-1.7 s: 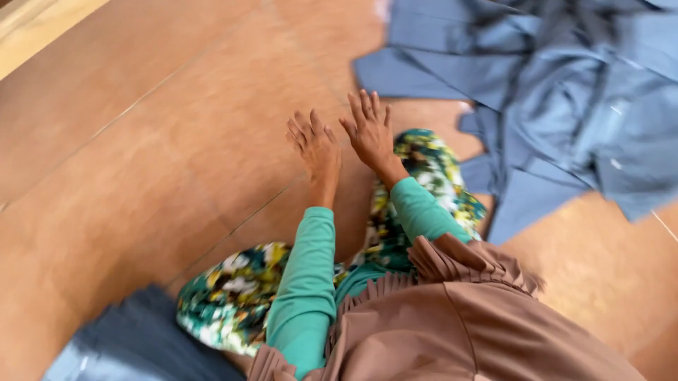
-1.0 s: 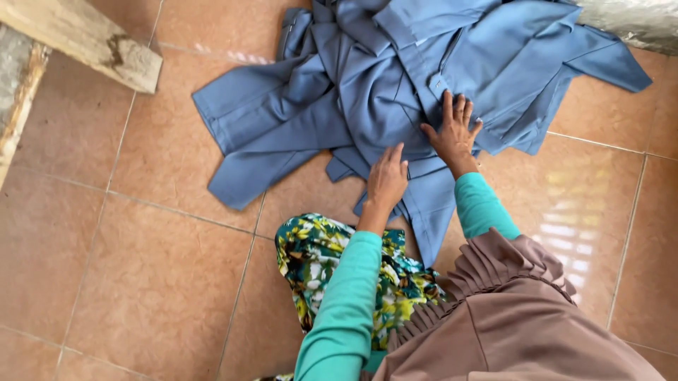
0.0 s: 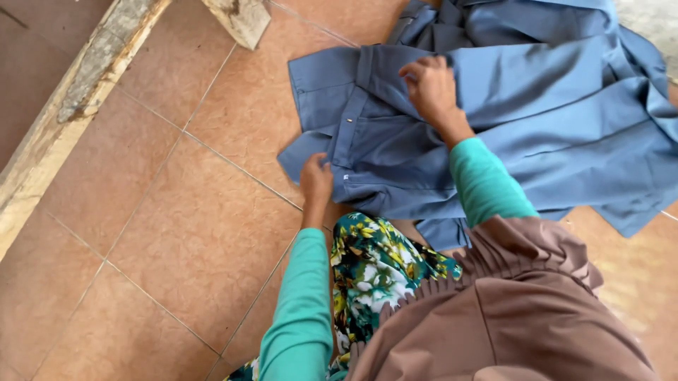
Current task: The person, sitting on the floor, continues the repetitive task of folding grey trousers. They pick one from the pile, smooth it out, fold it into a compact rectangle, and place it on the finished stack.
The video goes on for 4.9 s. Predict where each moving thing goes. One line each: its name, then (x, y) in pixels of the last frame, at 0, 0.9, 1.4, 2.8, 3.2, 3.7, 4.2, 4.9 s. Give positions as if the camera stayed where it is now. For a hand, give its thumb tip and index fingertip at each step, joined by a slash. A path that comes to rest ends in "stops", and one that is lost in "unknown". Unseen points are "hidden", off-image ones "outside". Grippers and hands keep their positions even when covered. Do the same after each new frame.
grey-blue trousers: (498, 127) (473, 140) (490, 149) (358, 156) (278, 199) (227, 291) (226, 284) (163, 365)
left hand: (326, 165)/(324, 154) (309, 133)/(308, 119) (343, 150)/(340, 132) (238, 247)/(244, 253) (186, 329)/(193, 333) outside (208, 336)/(223, 329) outside
right hand: (407, 80)/(401, 73) (385, 107)/(370, 105) (367, 152)/(372, 142) (372, 185)/(373, 185) (287, 228)/(285, 227) (229, 334)/(232, 334) (236, 324)/(239, 322) (253, 348)/(227, 370)

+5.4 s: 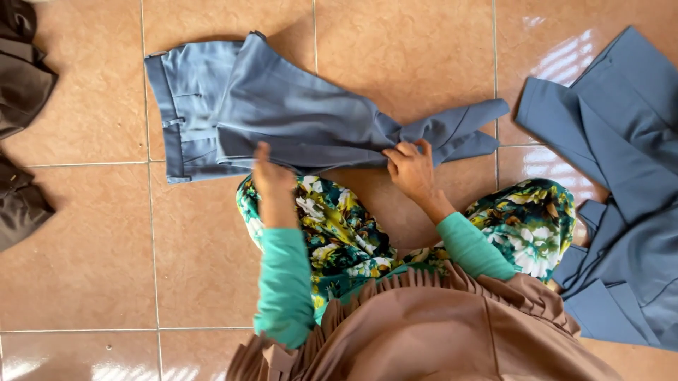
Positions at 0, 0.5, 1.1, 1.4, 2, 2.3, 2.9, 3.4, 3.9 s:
grey-blue trousers: (291, 116) (304, 109) (294, 104) (283, 109) (277, 111) (279, 112) (308, 104) (316, 112) (316, 109)
left hand: (260, 141)/(268, 150) (318, 119)/(323, 133) (246, 119)/(253, 131) (235, 139)/(249, 144) (236, 137)/(250, 139) (239, 137)/(254, 138) (266, 132)/(270, 145) (284, 130)/(282, 145) (303, 136)/(308, 157)
right hand: (390, 159)/(386, 154) (393, 175)/(390, 150) (417, 146)/(413, 137) (434, 128)/(437, 124) (398, 146)/(391, 132) (385, 131)/(404, 131) (474, 119)/(493, 105) (477, 152)/(493, 133) (481, 155)/(495, 142)

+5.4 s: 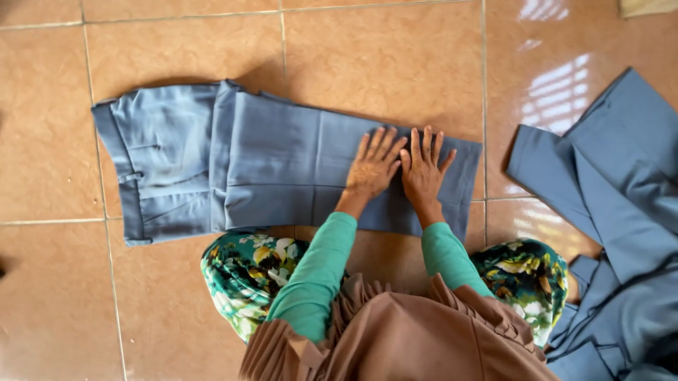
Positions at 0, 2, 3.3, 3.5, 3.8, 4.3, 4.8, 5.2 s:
grey-blue trousers: (286, 164) (288, 165) (297, 175) (301, 176) (300, 171) (300, 170) (305, 161) (387, 169)
left hand: (401, 162)/(405, 138) (368, 151)/(390, 150) (341, 163)/(328, 142) (393, 160)/(394, 137) (351, 136)/(347, 113) (379, 191)/(372, 169) (350, 210)/(320, 192) (413, 230)/(393, 193)
right hand: (403, 150)/(415, 128) (397, 171)/(419, 137) (443, 176)/(460, 158) (396, 155)/(404, 133) (452, 144)/(471, 122) (427, 187)/(439, 167) (454, 190)/(468, 176) (553, 244)/(568, 220)

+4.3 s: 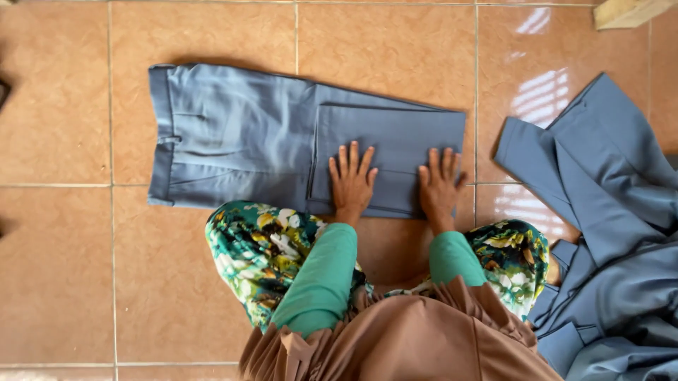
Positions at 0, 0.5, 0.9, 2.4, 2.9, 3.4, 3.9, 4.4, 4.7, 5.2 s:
grey-blue trousers: (302, 145) (306, 140) (385, 141) (401, 148) (393, 153) stops
left hand: (376, 169)/(371, 147) (347, 189)/(319, 171) (407, 206)/(389, 172) (332, 165)/(325, 163) (326, 195)/(311, 168) (363, 176)/(353, 155) (355, 175)/(343, 153) stops
right hand: (421, 168)/(433, 149) (446, 174)/(460, 163) (535, 204)/(549, 182) (426, 176)/(441, 152) (426, 182)/(435, 157) (422, 182)/(434, 165) (373, 144)/(376, 123) (383, 132)/(392, 111) (426, 161)/(438, 143) (416, 186)/(435, 167)

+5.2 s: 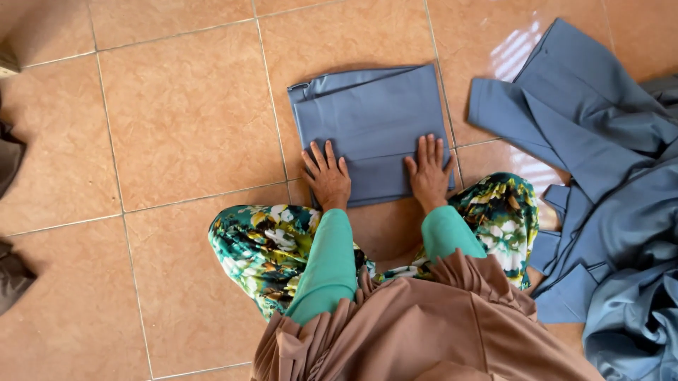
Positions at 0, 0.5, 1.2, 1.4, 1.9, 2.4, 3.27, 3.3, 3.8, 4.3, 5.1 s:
grey-blue trousers: (371, 134) (378, 135) (294, 174) (325, 132) (345, 128) (348, 130) (352, 136) (352, 136) (359, 145) (357, 142) (354, 135)
left hand: (340, 160)/(325, 142) (335, 169)/(313, 169) (298, 157)/(269, 168) (367, 135)/(355, 128) (318, 169)/(313, 182) (360, 171)/(353, 152) (330, 132)/(325, 112) (322, 131)/(316, 111) (285, 120)/(286, 121) (287, 121)/(285, 125) (287, 157)/(285, 158)
right hand: (404, 161)/(418, 139) (396, 190)/(415, 150) (361, 200)/(360, 187) (379, 176)/(384, 165) (391, 163)/(401, 149) (383, 154)/(388, 136) (381, 122)/(390, 100) (385, 120)/(394, 99) (407, 83)/(415, 87) (413, 88)/(422, 90) (413, 141)/(422, 142)

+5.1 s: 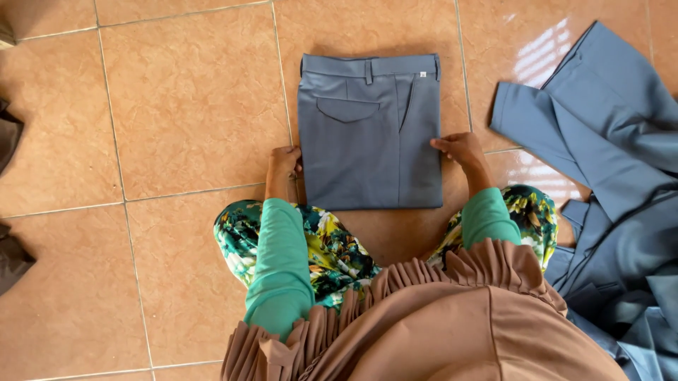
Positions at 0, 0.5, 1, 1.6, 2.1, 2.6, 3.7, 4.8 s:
grey-blue trousers: (371, 132) (372, 131) (375, 135) (366, 138) (268, 162) (152, 251) (163, 257) (163, 257)
left hand: (299, 151)/(296, 151) (306, 185)/(301, 172) (391, 201)/(388, 210) (376, 191)/(365, 192) (238, 204)/(236, 196) (181, 307)/(170, 305) (216, 237)/(190, 236) (392, 144)/(375, 122)
right hand: (433, 143)/(441, 145) (438, 190)/(449, 185) (431, 189)/(443, 185) (436, 125)/(428, 123) (329, 79)/(329, 56) (199, 193)/(210, 167) (216, 227)/(204, 196) (422, 145)/(448, 116)

